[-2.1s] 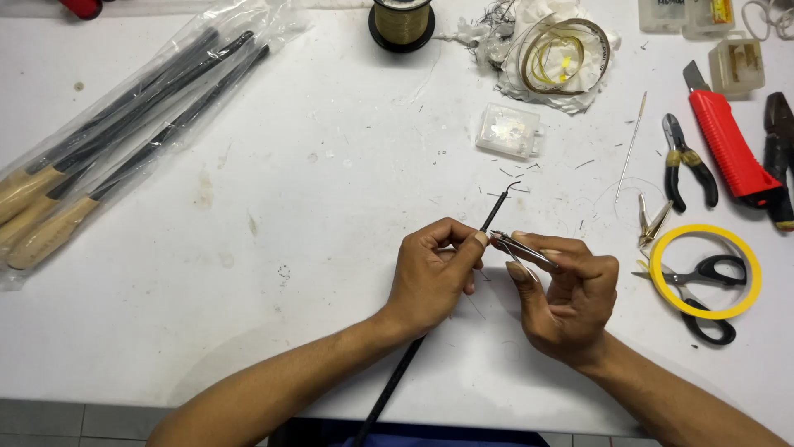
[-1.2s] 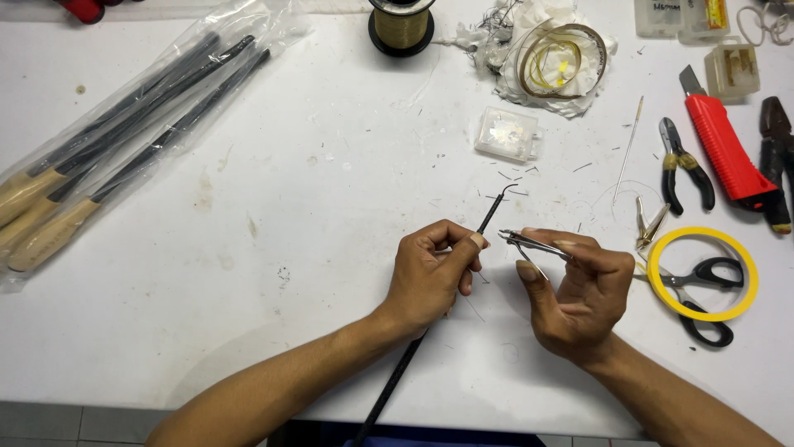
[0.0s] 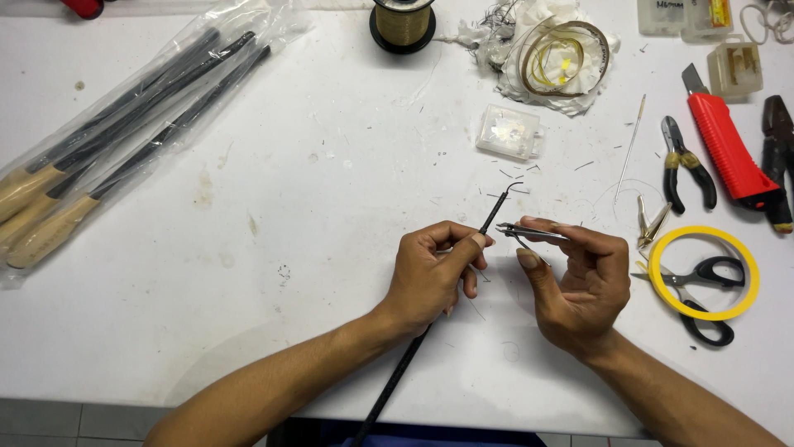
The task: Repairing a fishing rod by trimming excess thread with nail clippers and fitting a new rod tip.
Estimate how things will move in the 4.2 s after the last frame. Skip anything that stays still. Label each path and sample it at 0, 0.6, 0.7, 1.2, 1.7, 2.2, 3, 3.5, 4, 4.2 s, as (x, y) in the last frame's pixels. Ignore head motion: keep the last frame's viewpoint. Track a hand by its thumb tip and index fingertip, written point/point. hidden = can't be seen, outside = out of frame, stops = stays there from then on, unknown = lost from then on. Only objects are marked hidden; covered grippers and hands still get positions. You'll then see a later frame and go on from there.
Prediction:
thin black fishing rod: (419, 338) (411, 329) (396, 329) (378, 334) (395, 341) (392, 342) (393, 341) (385, 328) (379, 320) (373, 319)
silver nail clippers: (532, 233) (544, 218) (540, 215) (513, 246) hidden hidden hidden hidden hidden hidden
left hand: (480, 237)/(489, 243) (464, 229)/(476, 235) (450, 224)/(463, 229) (435, 248)/(449, 256) (447, 268)/(460, 271) (443, 268)/(459, 256) (441, 270)/(459, 250) (415, 238)/(440, 239) (393, 218)/(423, 223) (391, 214)/(420, 218)
right hand: (521, 254)/(560, 231) (540, 235)/(573, 210) (537, 230)/(568, 203) (506, 204)/(483, 206) (494, 203)/(497, 223) (486, 212)/(484, 229) (480, 216)/(480, 238) (461, 190)/(466, 211) (435, 167)/(437, 185) (432, 164)/(436, 183)

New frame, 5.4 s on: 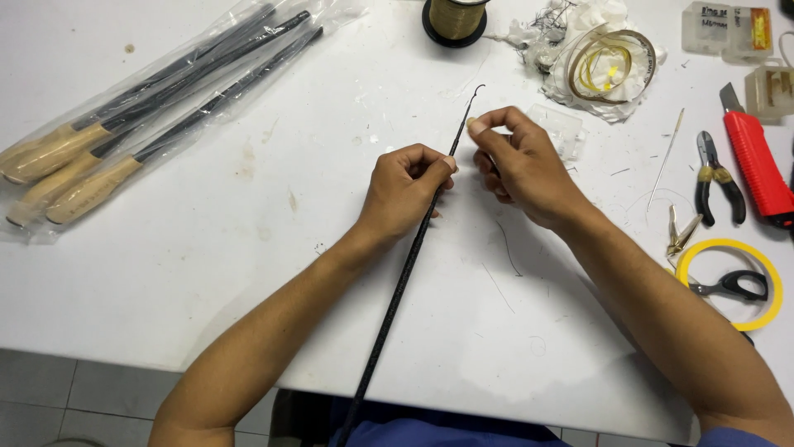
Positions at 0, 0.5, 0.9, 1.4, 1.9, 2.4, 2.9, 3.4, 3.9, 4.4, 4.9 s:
thin black fishing rod: (404, 276) (396, 270) (398, 264) (396, 259) (396, 259) (396, 260) (400, 259) (429, 270) (437, 273) stops
silver nail clippers: hidden (523, 155) (515, 137) (514, 139) (511, 141) (513, 142) (532, 135) (614, 130) (591, 132) stops
left hand: (451, 167)/(456, 173) (436, 161)/(442, 166) (439, 159)/(442, 165) (437, 154)/(440, 164) (435, 153)/(438, 162) (438, 154)/(439, 163) (443, 152)/(443, 160) (492, 167)/(486, 183) (497, 182)/(498, 184) stops
right hand: (472, 127)/(469, 132) (513, 166)/(506, 161) (510, 148)/(536, 108) (507, 148)/(527, 133) (504, 151)/(525, 135) (511, 150)/(530, 136) (528, 142)/(549, 129) (609, 134)/(637, 129) (589, 136)/(610, 132) stops

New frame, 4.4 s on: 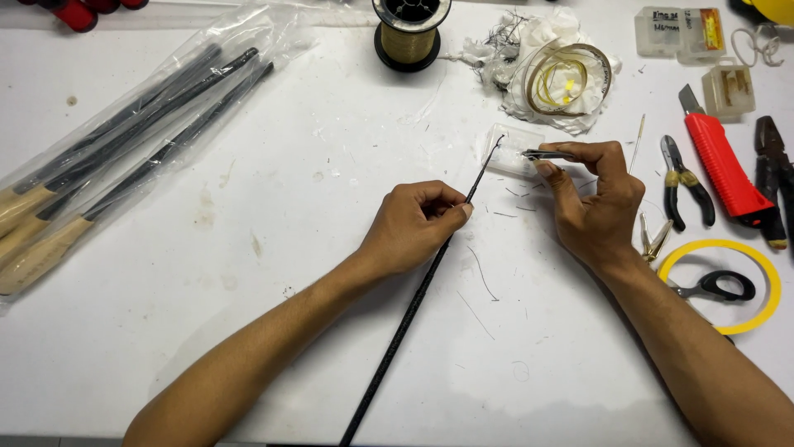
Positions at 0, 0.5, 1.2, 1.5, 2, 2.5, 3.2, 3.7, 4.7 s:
thin black fishing rod: (411, 310) (409, 310) (413, 317) (423, 325) (454, 345) (467, 330) stops
silver nail clippers: (548, 154) (548, 154) (531, 206) (546, 227) (578, 256) (575, 254) (586, 249) (574, 251) (571, 251)
left hand: (463, 210)/(466, 210) (463, 210)/(466, 210) (469, 219)/(474, 212) (485, 235)/(492, 228) (518, 259)/(527, 252) (518, 262)/(524, 253) (527, 249)/(536, 239) (522, 255)/(535, 249) (526, 249)/(537, 241)
right hand: (548, 159)/(567, 153) (548, 159)/(565, 153) (526, 216)/(552, 207) (542, 239)/(570, 232) (573, 268)/(604, 264) (564, 265)/(598, 261) (575, 261)/(611, 256) (564, 265)/(598, 259) (562, 265)/(594, 258)

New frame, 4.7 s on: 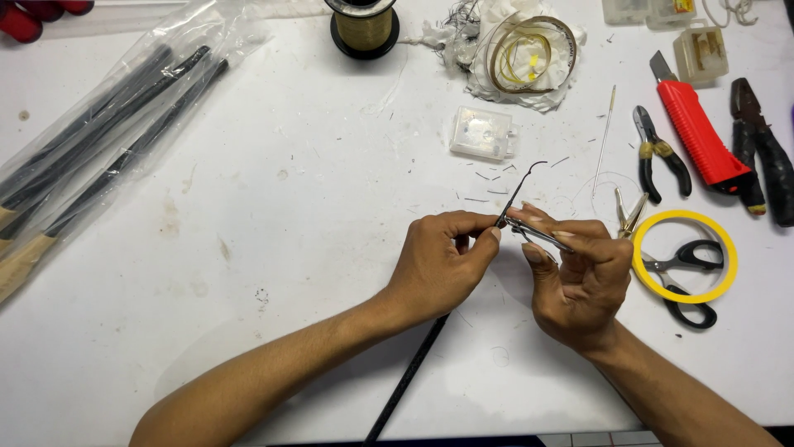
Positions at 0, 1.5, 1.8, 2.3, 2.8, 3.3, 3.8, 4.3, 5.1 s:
right hand: (529, 248)/(559, 239) (525, 249)/(555, 240) (522, 250)/(555, 241) (521, 250)/(554, 241) (526, 246)/(563, 235) (524, 250)/(559, 236) (526, 248)/(561, 236) (528, 248)/(561, 237) (531, 246)/(571, 227)

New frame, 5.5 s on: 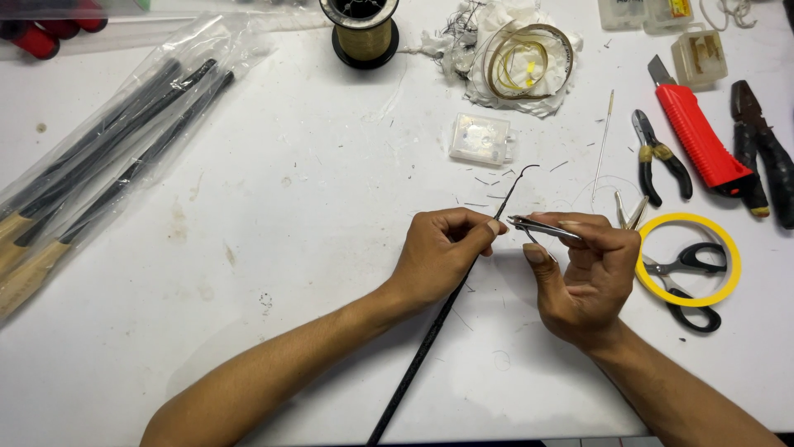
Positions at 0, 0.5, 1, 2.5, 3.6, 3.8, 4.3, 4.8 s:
thin black fishing rod: (442, 317) (423, 313) (366, 306) (343, 310) stops
silver nail clippers: (543, 228) (546, 224) (520, 227) (432, 164) stops
left hand: (494, 227)/(504, 232) (471, 212)/(478, 210) (393, 188)/(396, 174) (358, 195)/(363, 183) stops
right hand: (532, 248)/(570, 230) (538, 240)/(576, 222) (512, 243)/(545, 219) (425, 175)/(445, 157) stops

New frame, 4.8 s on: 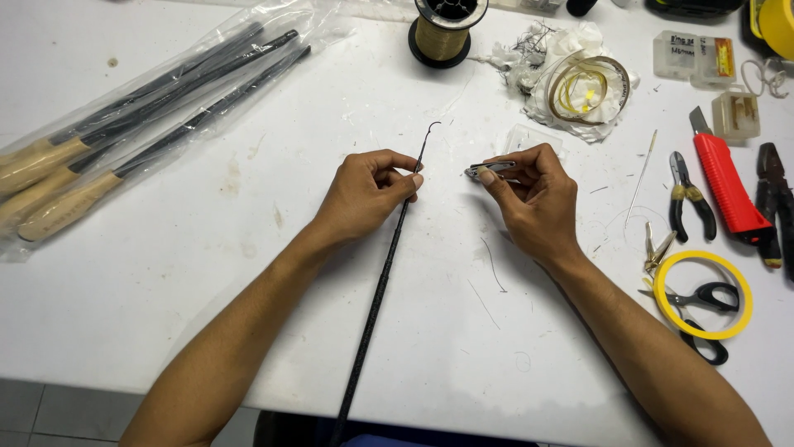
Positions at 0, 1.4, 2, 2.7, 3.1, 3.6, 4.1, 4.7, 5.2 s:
thin black fishing rod: (380, 289) (379, 289) (379, 290) (379, 290) (385, 289) (430, 303) (441, 296) stops
silver nail clippers: (491, 166) (492, 163) (492, 165) (492, 166) (507, 162) (600, 158) (574, 157) stops
left hand: (417, 180)/(419, 169) (416, 180)/(420, 168) (417, 180)/(418, 169) (418, 180)/(420, 170) (423, 185)/(429, 171) (487, 215)/(492, 197) (491, 219)/(506, 195) (486, 218)/(504, 189) (486, 221)/(504, 189)
right hand: (483, 172)/(502, 160) (484, 173)/(504, 157) (487, 170)/(504, 159) (488, 170)/(503, 159) (503, 168)/(521, 157) (593, 159)/(620, 160) (570, 164)/(591, 159) stops

